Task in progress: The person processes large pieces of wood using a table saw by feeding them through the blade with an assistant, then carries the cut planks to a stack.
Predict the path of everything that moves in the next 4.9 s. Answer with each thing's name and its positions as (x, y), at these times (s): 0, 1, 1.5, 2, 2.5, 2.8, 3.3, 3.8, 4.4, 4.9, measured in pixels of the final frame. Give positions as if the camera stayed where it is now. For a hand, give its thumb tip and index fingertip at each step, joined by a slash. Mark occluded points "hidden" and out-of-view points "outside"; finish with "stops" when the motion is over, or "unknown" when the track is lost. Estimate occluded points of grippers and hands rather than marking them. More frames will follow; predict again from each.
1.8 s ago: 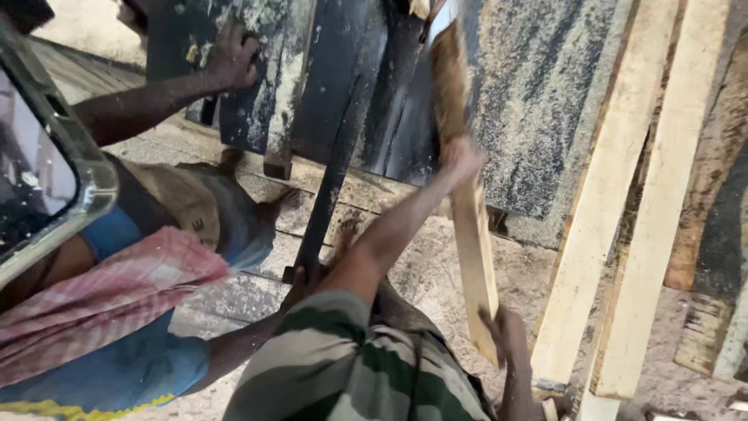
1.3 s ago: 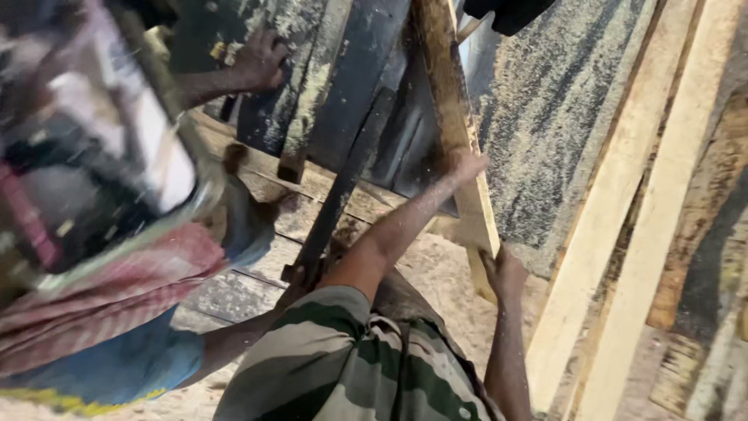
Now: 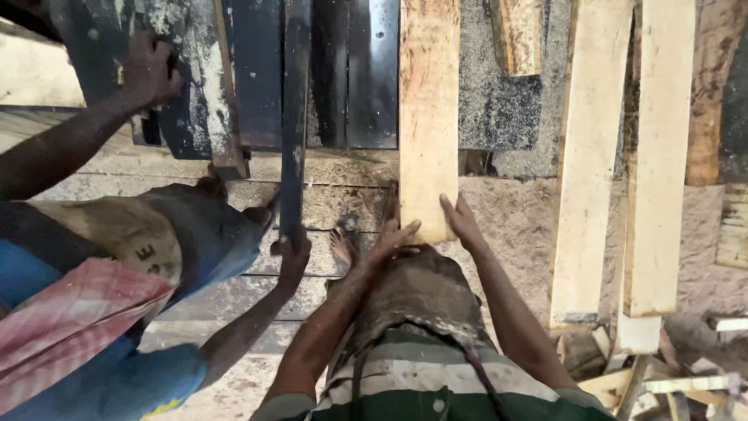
wide plank with bark edge: (429, 117) outside hidden hidden hidden hidden hidden hidden hidden hidden
short pale wood slab: (519, 35) (525, 9) (416, 168) (367, 131) (363, 106) (366, 69) (384, 24) outside (376, 123) (326, 115)
left hand: (418, 210)/(410, 190) (404, 167)/(403, 169) (381, 258)/(375, 250) (355, 215)/(361, 215) (358, 176)/(361, 178) (349, 127)/(368, 146) (306, 244)/(321, 257) (310, 239)/(316, 245) (351, 212)/(354, 206) (314, 199)/(320, 195)
right hand: (441, 190)/(443, 178) (485, 47)/(530, 22) (387, 270)/(410, 239) (373, 210)/(390, 188) (374, 160)/(390, 143) (376, 101)/(390, 85) unknown

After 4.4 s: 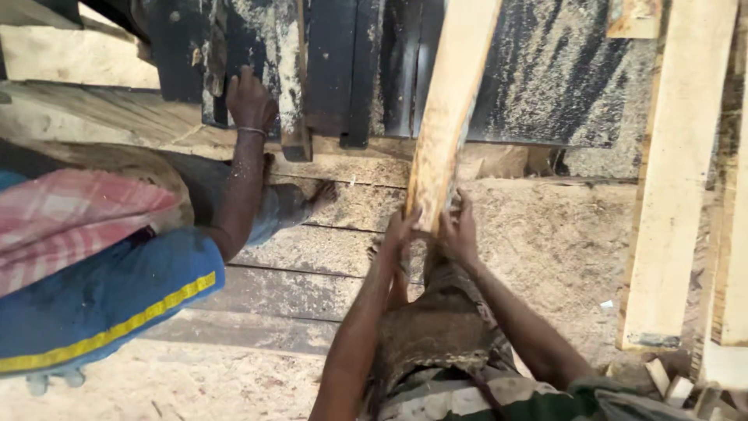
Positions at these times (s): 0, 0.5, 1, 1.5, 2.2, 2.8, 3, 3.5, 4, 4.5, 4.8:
short pale wood slab: (452, 111) (397, 104) (395, 16) hidden hidden hidden hidden hidden hidden hidden hidden
narrow orange-brown bark slab: (633, 19) (633, 19) (633, 19) (633, 19) (580, 16) (429, 134) (427, 100) (437, 16) (474, 1) outside (520, 61)
left hand: (413, 207)/(414, 203) (374, 192)/(379, 189) (376, 205)/(382, 207) (354, 310)/(351, 311) (416, 193)/(407, 192) (414, 236)/(410, 242) (409, 180)/(414, 189) (395, 184)/(397, 201) (339, 161)/(340, 158) (388, 184)/(392, 205) (393, 212)/(391, 228)
right hand: (443, 212)/(459, 189) (395, 175)/(408, 157) outside (450, 144)/(470, 108) (545, 59)/(604, 48) (433, 244)/(456, 204) (431, 196)/(450, 161) (444, 49)/(461, 18) outside (427, 81)/(426, 62) (488, 62)/(537, 39)

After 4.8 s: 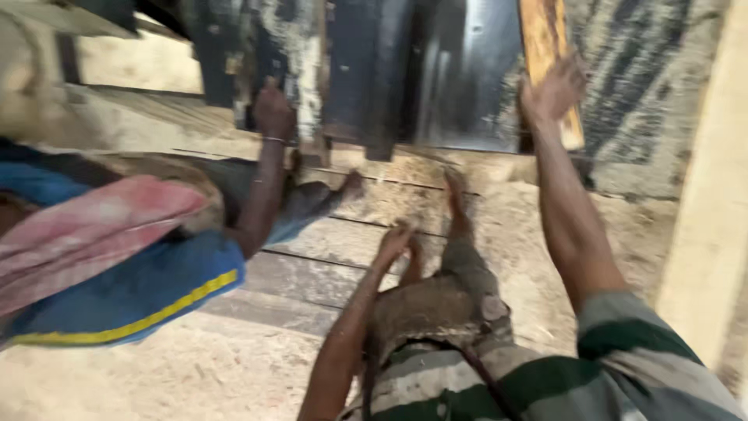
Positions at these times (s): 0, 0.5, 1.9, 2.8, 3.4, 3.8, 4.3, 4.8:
narrow orange-brown bark slab: (552, 70) (425, 102) outside hidden hidden hidden hidden hidden
long pale plank: (745, 147) (745, 147) outside outside outside outside outside outside
left hand: (412, 216)/(410, 231) (405, 200)/(408, 194) (479, 308)/(467, 299) (465, 404)/(473, 372) outside outside outside outside
right hand: (517, 70)/(573, 46) (418, 133)/(432, 111) outside outside outside outside outside outside

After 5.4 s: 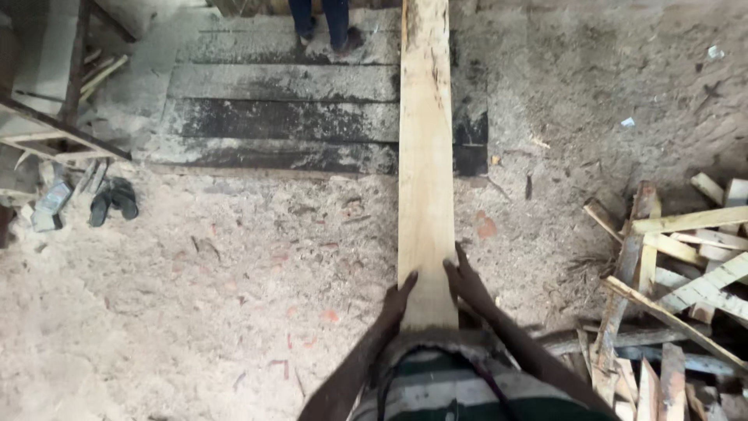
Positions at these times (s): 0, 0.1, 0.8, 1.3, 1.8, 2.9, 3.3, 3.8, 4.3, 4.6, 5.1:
long pale plank: (427, 164) (431, 161) (430, 186) (452, 172) (460, 179) (443, 163) (438, 176) (430, 99) (424, 77) (420, 54) (422, 1)
left hand: (415, 275)/(421, 282) (417, 259)/(422, 264) (418, 278)/(422, 284) (445, 256)/(446, 254) (435, 275)/(460, 280) (422, 279)/(425, 272) (422, 299)/(422, 296) (414, 218)/(417, 216) (411, 193)/(414, 194) (407, 170)/(410, 173) (410, 117)/(405, 122)
right hand: (447, 266)/(458, 246) (448, 248)/(457, 229) (451, 269)/(463, 246) (476, 243)/(480, 253) (458, 283)/(473, 280) (444, 237)/(463, 228) (441, 259)/(456, 255) (436, 181)/(456, 166) (431, 156)/(449, 145) (426, 131)/(445, 123) (426, 76)/(437, 80)

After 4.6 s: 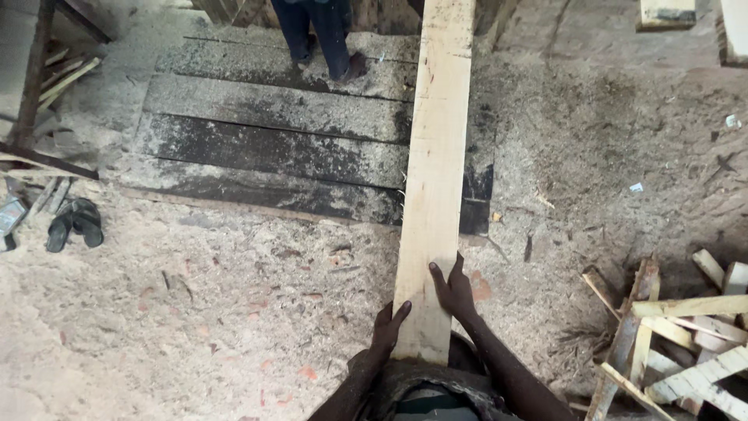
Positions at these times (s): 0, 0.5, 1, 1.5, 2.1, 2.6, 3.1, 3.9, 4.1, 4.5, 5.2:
long pale plank: (434, 181) (441, 112) (447, 22) outside outside outside outside outside outside outside outside
left hand: (407, 305)/(410, 300) (414, 238)/(408, 235) (421, 146)/(423, 150) (433, 61)/(429, 76) outside outside outside outside outside outside (396, 103)/(388, 107)
right hand: (433, 268)/(454, 251) (437, 197)/(449, 195) (444, 99)/(457, 94) (457, 6)/(473, 7) outside outside outside outside outside outside outside

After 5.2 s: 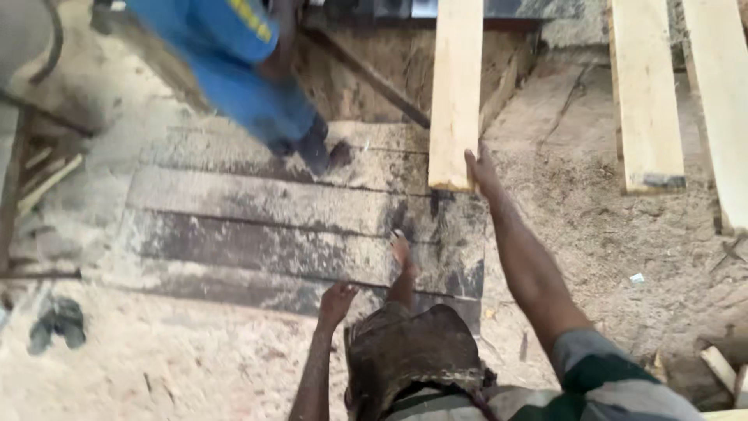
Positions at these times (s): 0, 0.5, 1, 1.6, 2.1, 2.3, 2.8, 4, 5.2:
long pale plank: (457, 94) (456, 350) outside (360, 351) (368, 173) (372, 95) outside outside hidden
left hand: (361, 287)/(355, 283) outside outside outside (349, 306)/(348, 292) (357, 234)/(361, 232) (386, 99)/(366, 81) (403, 36)/(403, 30) (359, 131)/(362, 130)
right hand: (462, 144)/(471, 131) outside/(482, 420) outside outside/(382, 403) (384, 254)/(397, 230) (388, 185)/(400, 162) (403, 41)/(407, 13) outside (370, 59)/(370, 68)

